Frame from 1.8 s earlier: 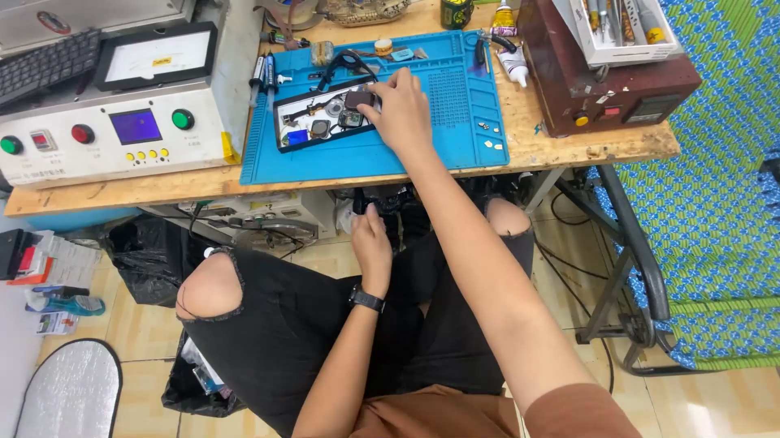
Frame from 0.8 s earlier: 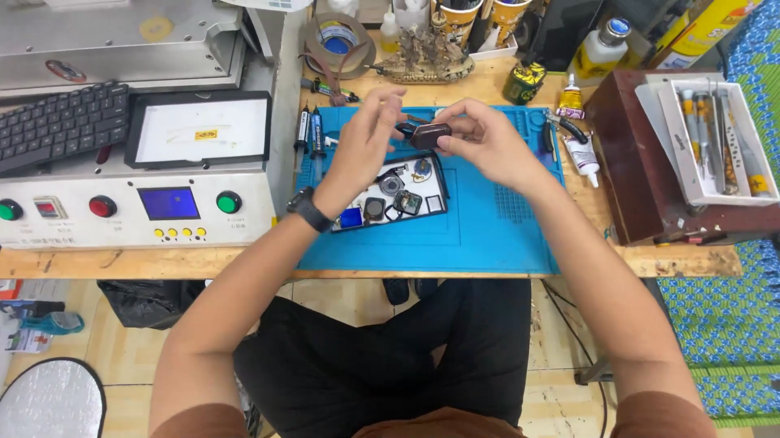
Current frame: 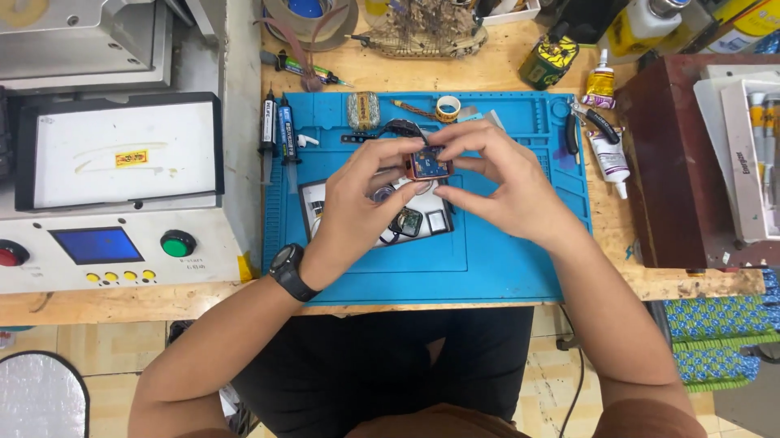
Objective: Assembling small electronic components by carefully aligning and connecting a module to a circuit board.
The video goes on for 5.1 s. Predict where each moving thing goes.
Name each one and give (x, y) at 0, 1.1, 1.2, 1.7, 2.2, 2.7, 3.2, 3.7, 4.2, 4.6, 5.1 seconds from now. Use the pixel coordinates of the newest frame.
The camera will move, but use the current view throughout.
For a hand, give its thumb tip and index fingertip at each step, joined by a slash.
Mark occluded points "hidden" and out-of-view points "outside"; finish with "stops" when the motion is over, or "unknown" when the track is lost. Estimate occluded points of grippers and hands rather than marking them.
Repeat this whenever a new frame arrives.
small square smartwatch module with dark screen and circuit back: (428, 163) (433, 171) (435, 172) (438, 175) (442, 159) (438, 171) (429, 184) (423, 186) (426, 195) stops
left hand: (421, 181)/(420, 142) (427, 188)/(432, 165) (429, 188)/(436, 166) (429, 186)/(436, 177) (416, 174)/(416, 172) (429, 180)/(386, 112) (428, 204)/(420, 165) (428, 205)/(421, 169) (428, 214)/(424, 175) stops
right hand: (438, 189)/(440, 157) (447, 192)/(444, 129) (451, 177)/(441, 134) (443, 198)/(438, 154) (447, 181)/(447, 142) (441, 192)/(439, 150) (436, 206)/(427, 157) (472, 76)/(499, 52) (445, 72)/(482, 37) (447, 66)/(482, 35) (447, 65)/(480, 34)

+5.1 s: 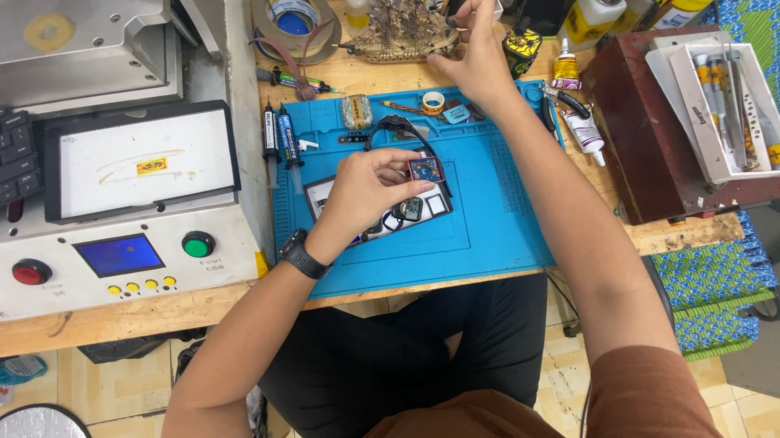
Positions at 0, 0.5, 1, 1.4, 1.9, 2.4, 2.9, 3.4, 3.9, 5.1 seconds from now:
small square smartwatch module with dark screen and circuit back: (425, 169) (425, 170) (424, 169) (422, 166) (411, 135) (415, 142) (416, 154) (432, 133) (419, 181) (435, 159)
left hand: (430, 187)/(420, 155) (430, 186)/(421, 155) (430, 185)/(421, 155) (429, 183)/(420, 152) (417, 157)/(403, 116) (420, 158)/(409, 123) (393, 134)/(397, 139) (391, 142)/(389, 131) (379, 130)/(375, 121) (429, 176)/(435, 163)
right hand: (430, 54)/(459, 21) (430, 55)/(457, 20) (430, 56)/(453, 19) (439, 63)/(464, 7) (440, 120)/(446, 105) (427, 145)/(421, 121) (426, 154)/(419, 136) (443, 128)/(436, 117) (423, 180)/(411, 165) (440, 143)/(417, 154)

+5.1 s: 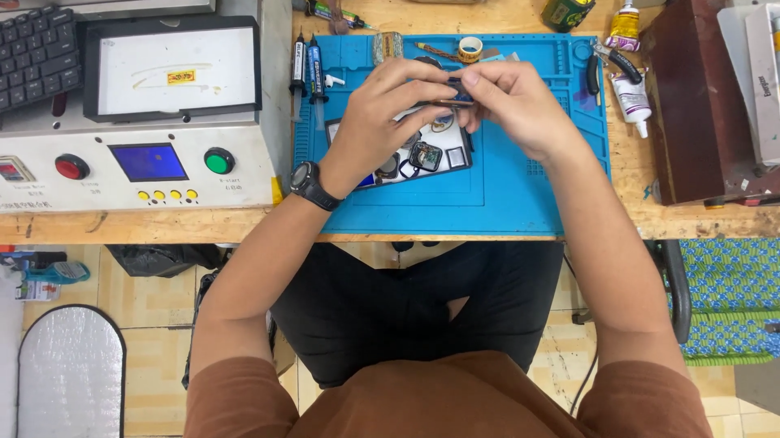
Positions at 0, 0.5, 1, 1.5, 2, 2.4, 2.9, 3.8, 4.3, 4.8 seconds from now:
small square smartwatch module with dark screen and circuit back: (456, 94) (440, 77) (441, 76) (442, 79) (440, 80) (442, 79) (441, 76) (434, 63) (434, 65) (427, 61)
left hand: (446, 110)/(454, 94) (429, 81)/(432, 58) (432, 72)/(432, 55) (429, 72)/(433, 59) (428, 75)/(434, 61) (430, 74)/(432, 59) (436, 68)/(436, 53) (424, 59)/(422, 42) (424, 54)/(436, 33) (415, 51)/(424, 31)
right hand: (463, 76)/(439, 90) (480, 54)/(458, 52) (462, 75)/(450, 61) outside outside outside (456, 52)/(449, 36) (433, 90)/(431, 60) (432, 91)/(431, 61) (432, 89)/(428, 72)

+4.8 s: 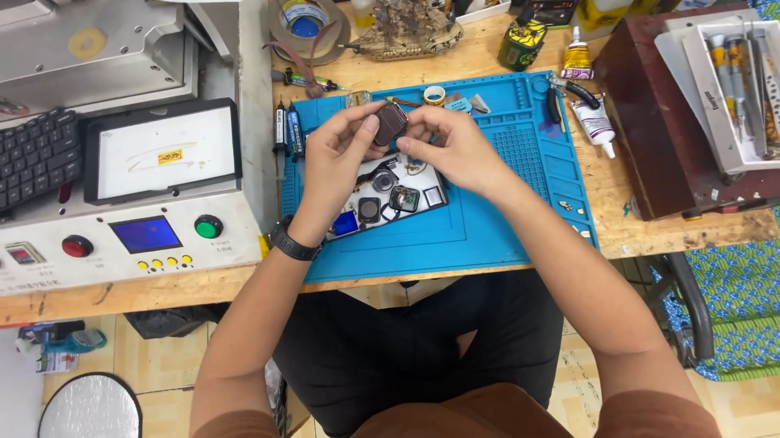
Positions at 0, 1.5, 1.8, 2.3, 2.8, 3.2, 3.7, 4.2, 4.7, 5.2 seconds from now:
left hand: (373, 118)/(380, 99) (366, 118)/(382, 104) (363, 117)/(380, 103) (360, 114)/(380, 95) (404, 147)/(386, 96) (402, 150)/(389, 103) (398, 145)/(382, 92) (394, 131)/(402, 108) (384, 125)/(397, 114) (377, 123)/(394, 117)

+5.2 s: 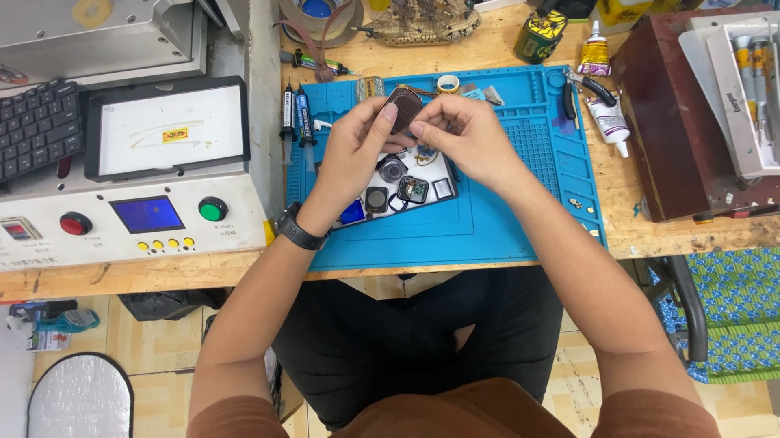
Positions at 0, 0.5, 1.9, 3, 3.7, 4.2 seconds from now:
small square smartwatch module with dark screen and circuit back: (403, 109) (402, 111) (407, 119) (415, 125) (406, 117) (409, 121)
left hand: (393, 108)/(410, 104) (393, 108)/(408, 105) (411, 132)/(407, 97) (418, 145)/(414, 102) (411, 134)/(402, 98) (413, 139)/(405, 103)
right hand: (414, 128)/(414, 125) (414, 128)/(414, 126) (420, 115)/(415, 106) (419, 117)/(420, 109) (426, 104)/(411, 88) (421, 113)/(416, 106)

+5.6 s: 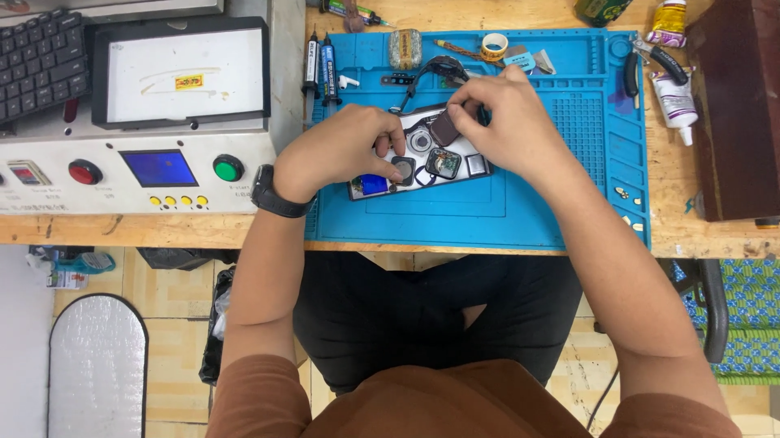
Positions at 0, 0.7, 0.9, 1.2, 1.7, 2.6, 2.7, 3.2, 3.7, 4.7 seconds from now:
small square smartwatch module with dark screen and circuit back: (445, 128) (444, 130) (444, 130) (445, 133) (449, 141) stops
left hand: (399, 180)/(398, 160) (398, 125)/(393, 129) (400, 122)/(395, 123) (401, 142)/(392, 131) (402, 147)/(392, 137) (394, 122)/(389, 135) (394, 121)/(385, 136) (393, 115)/(389, 131) (390, 145)/(402, 120) (369, 121)/(385, 130)

